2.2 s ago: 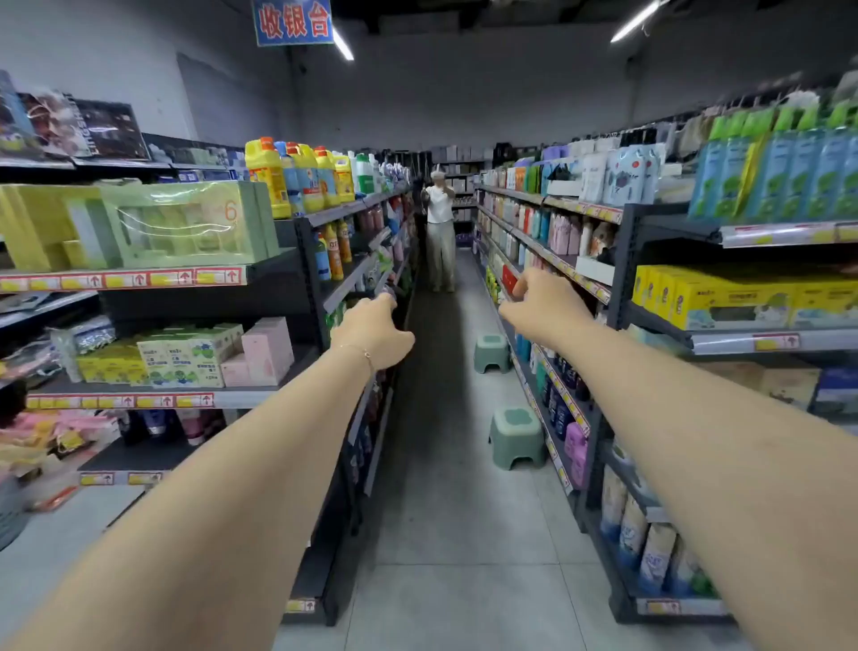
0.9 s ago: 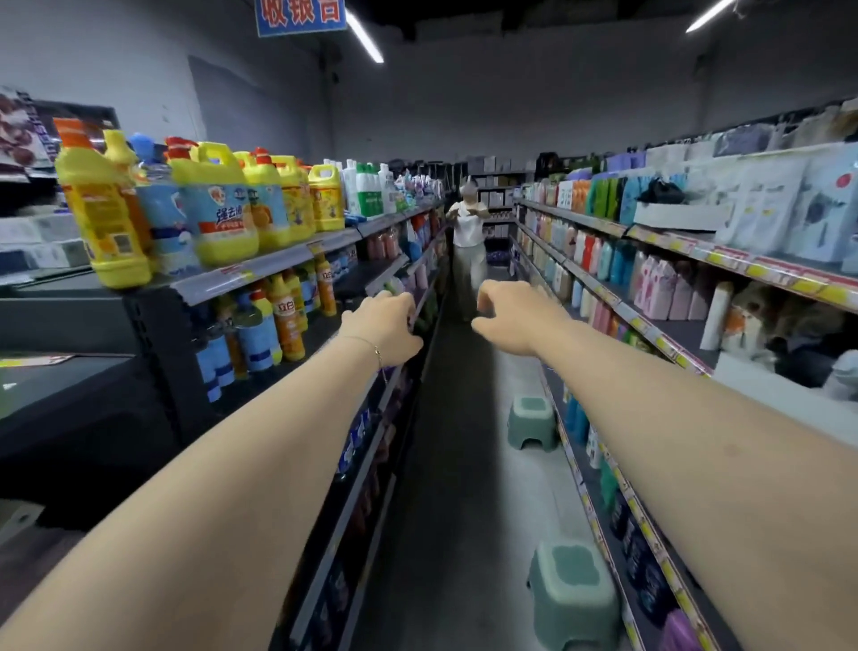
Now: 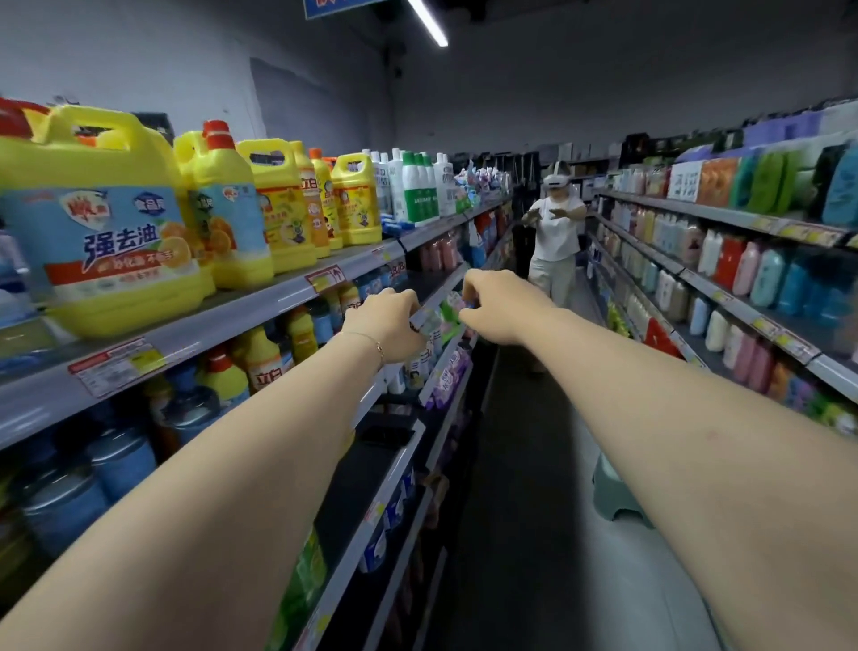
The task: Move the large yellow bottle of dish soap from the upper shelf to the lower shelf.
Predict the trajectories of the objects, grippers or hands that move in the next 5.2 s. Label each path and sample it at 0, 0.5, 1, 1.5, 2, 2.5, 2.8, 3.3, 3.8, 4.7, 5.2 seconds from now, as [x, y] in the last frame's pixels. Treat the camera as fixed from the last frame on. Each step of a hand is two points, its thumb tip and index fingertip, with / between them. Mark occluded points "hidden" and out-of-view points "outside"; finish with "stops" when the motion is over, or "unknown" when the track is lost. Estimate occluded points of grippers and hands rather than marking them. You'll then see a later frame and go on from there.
large yellow dish soap jug with orange pump: [355, 199] [355, 199] [355, 199] [355, 199] [355, 199] [361, 196] [371, 195] [413, 174] [432, 227] [305, 378] [230, 436]
left hand: [422, 334]/[416, 307] [422, 282]/[412, 267] [395, 245]/[385, 234] [373, 232]/[361, 217] [368, 229]/[356, 217] [360, 227]/[357, 218] [358, 224]/[340, 210] [410, 196]/[378, 188] [423, 262]/[382, 243] [286, 461]/[221, 459] [193, 542]/[72, 547]
right hand: [461, 308]/[466, 300] [449, 273]/[450, 266] [409, 241]/[408, 237] [388, 232]/[387, 230] [384, 223]/[387, 227] [354, 210]/[361, 198] [361, 201]/[370, 195] [412, 189]/[406, 173] [431, 251]/[397, 234] [298, 436]/[260, 412] [208, 510]/[180, 466]

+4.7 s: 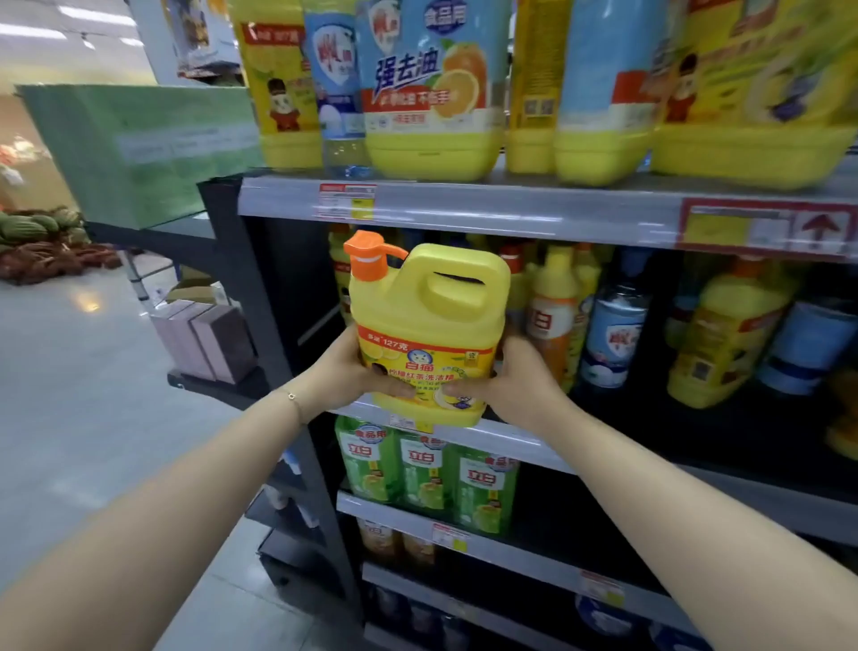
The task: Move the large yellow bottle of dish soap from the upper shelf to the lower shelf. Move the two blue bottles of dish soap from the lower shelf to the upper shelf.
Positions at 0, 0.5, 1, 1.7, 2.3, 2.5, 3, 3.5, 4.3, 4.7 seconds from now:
large yellow dish soap jug with orange pump: [429, 333] [342, 316] [312, 302] [322, 297] [305, 295] stops
clear blue dish soap bottle: hidden [458, 311] [458, 311] [458, 311] [448, 311] [441, 319] [401, 332] [412, 333] [388, 321] [517, 168]
clear blue dish soap bottle: hidden [383, 276] [383, 276] [383, 276] [383, 276] [383, 276] [383, 276] [389, 256] [437, 322] [737, 168]
left hand: [411, 395]/[402, 340] [347, 368]/[333, 308] [370, 358]/[276, 305] [378, 361]/[308, 316] [457, 356]/[432, 314] [446, 338]/[431, 299] [421, 335]/[399, 317] [429, 337]/[407, 314] [404, 338]/[399, 297] [569, 176]/[564, 114]
right hand: [440, 389]/[461, 337] [364, 361]/[395, 319] [337, 346]/[370, 307] [366, 331]/[388, 305] [430, 295]/[435, 271] [422, 321]/[420, 287] [415, 294]/[427, 285] [391, 271]/[405, 273] [423, 303]/[447, 258] [643, 117]/[725, 30]

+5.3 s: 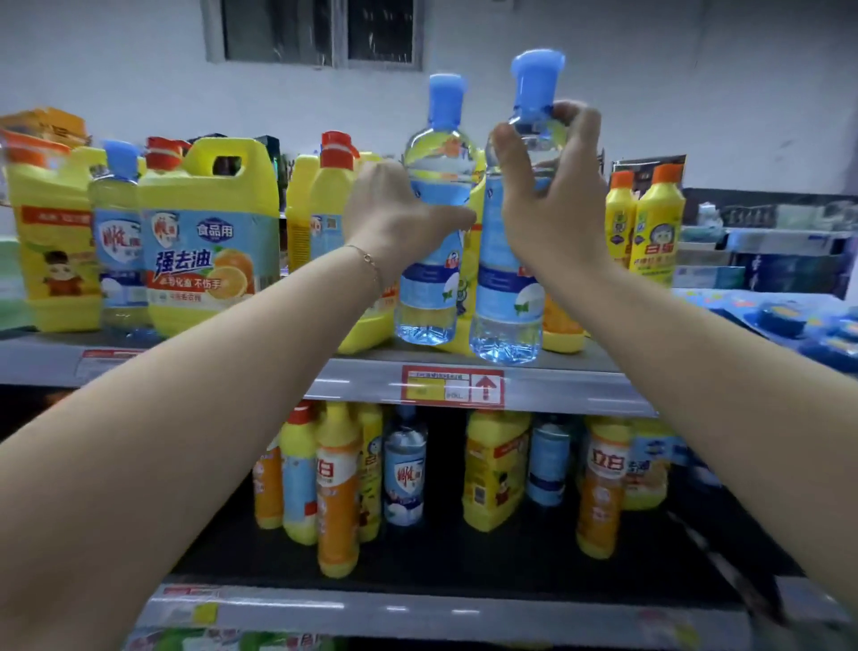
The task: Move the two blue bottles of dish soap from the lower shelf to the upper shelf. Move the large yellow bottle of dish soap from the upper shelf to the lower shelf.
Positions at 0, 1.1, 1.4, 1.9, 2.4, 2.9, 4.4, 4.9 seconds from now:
clear blue dish soap bottle: [434, 221] [411, 246] [417, 244] [414, 247] [409, 247] [404, 249] [406, 278] [406, 278]
clear blue dish soap bottle: [517, 221] [459, 251] [462, 250] [468, 284] stops
large yellow dish soap jug with orange pump: [469, 268] [469, 268] [469, 268] [505, 250] [505, 251] [519, 255] [570, 330] [325, 484]
left hand: [477, 210]/[439, 213] [431, 242]/[387, 174] [431, 271]/[395, 223] [431, 314]/[394, 250] [418, 325]/[386, 256] [424, 328]/[391, 271] [535, 403]/[508, 330] [288, 546]/[279, 463]
right hand: [501, 125]/[534, 121] [451, 186]/[484, 183] [453, 206]/[486, 178] [500, 254]/[517, 241] [483, 271]/[503, 265] [490, 273]/[524, 257] [632, 390]/[632, 353] [334, 551]/[370, 473]

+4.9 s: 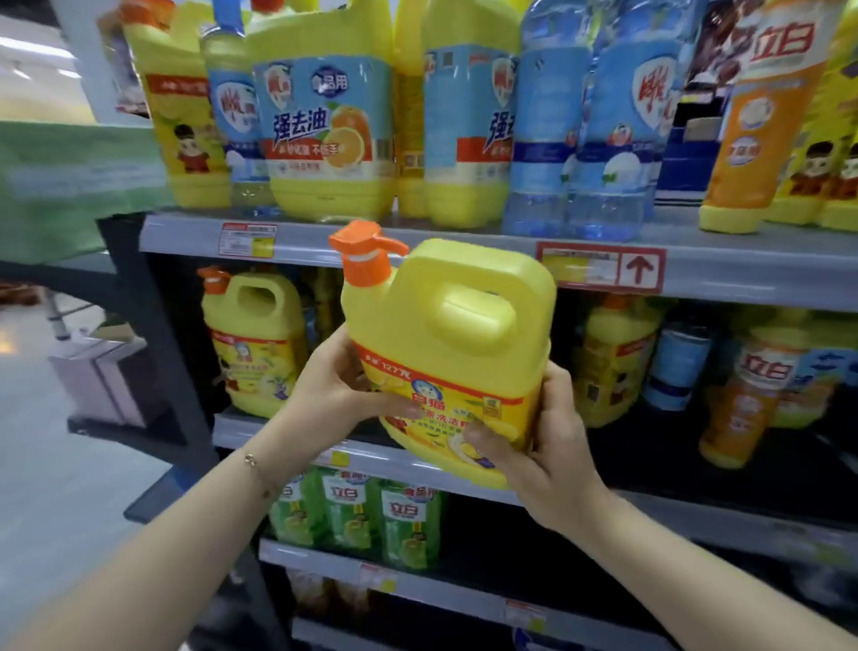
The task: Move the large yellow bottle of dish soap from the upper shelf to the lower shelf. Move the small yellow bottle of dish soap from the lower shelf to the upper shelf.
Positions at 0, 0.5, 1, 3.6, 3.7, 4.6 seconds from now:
large yellow dish soap jug with orange pump: [449, 358] [365, 366] [341, 337] [318, 348] stops
slim yellow dish soap bottle with orange label: [379, 307] [379, 307] hidden hidden [382, 333] [274, 370]
left hand: [422, 408]/[409, 333] [351, 386]/[342, 335] [367, 357]/[340, 319] unknown
right hand: [474, 415]/[506, 347] [367, 403]/[408, 364] [347, 374]/[390, 349] unknown

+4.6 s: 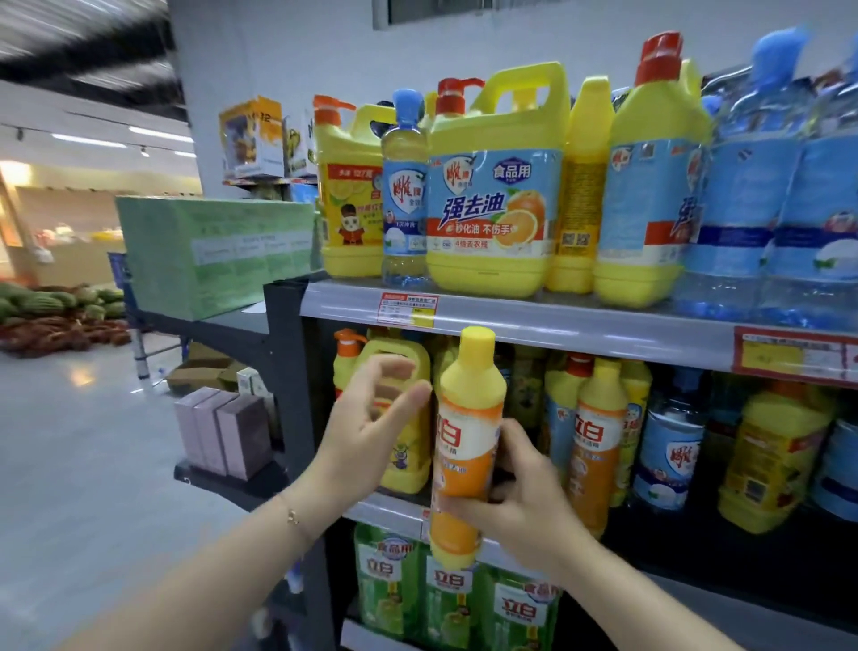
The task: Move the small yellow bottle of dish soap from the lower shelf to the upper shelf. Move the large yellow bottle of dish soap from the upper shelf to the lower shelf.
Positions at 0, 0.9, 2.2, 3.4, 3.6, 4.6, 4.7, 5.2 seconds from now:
slim yellow dish soap bottle with orange label: [465, 450] [457, 229] [349, 181] [345, 199] stops
large yellow dish soap jug with orange pump: [353, 199] [353, 197] [225, 150] [372, 310] [431, 372] [507, 427] [514, 424] [513, 419]
left hand: [432, 386]/[424, 369] [378, 230]/[342, 219] [260, 189]/[185, 175] [371, 410]/[339, 334] [438, 459]/[406, 383] [535, 480]/[489, 458] [544, 470]/[495, 451] [546, 454]/[494, 437]
right hand: [435, 500]/[455, 434] [421, 273]/[453, 226] [326, 204]/[371, 160] [415, 306]/[425, 289] [478, 377]/[483, 348] [544, 436]/[530, 433] [549, 451]/[542, 459] [555, 467]/[611, 452]

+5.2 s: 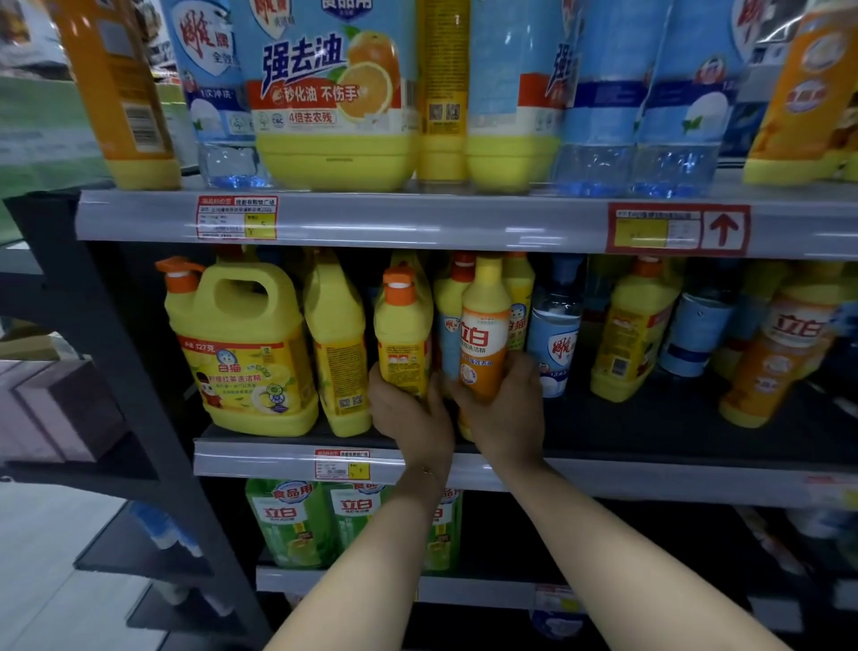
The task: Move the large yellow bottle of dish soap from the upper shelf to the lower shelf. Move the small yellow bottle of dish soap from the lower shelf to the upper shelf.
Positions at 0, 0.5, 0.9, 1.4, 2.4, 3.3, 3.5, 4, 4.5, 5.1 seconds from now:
slim yellow dish soap bottle with orange label: [114, 81] [114, 81] [114, 81] [114, 81] [106, 31] [69, 12] [69, 12] [69, 12] [69, 12] hidden
large yellow dish soap jug with orange pump: [405, 338] [404, 350] [407, 378] stops
slim yellow dish soap bottle with orange label: [484, 342] [475, 359] [327, 284] outside outside [118, 8] [118, 8] [118, 8] [118, 8] hidden
left hand: [438, 368]/[383, 361] [456, 413]/[410, 369] [377, 391]/[347, 324] [188, 215]/[167, 122] [156, 111]/[104, 49] outside [228, 52]/outside [325, 87]/[250, 70] [317, 103]/[238, 70] [612, 374]/[615, 340]
right hand: [447, 380]/[500, 355] [446, 401]/[477, 361] [323, 374]/[338, 300] [101, 148]/[159, 54] [60, 15]/outside outside [271, 5]/outside [302, 48]/[413, 69] [319, 89]/[406, 53] [659, 351]/[664, 328]

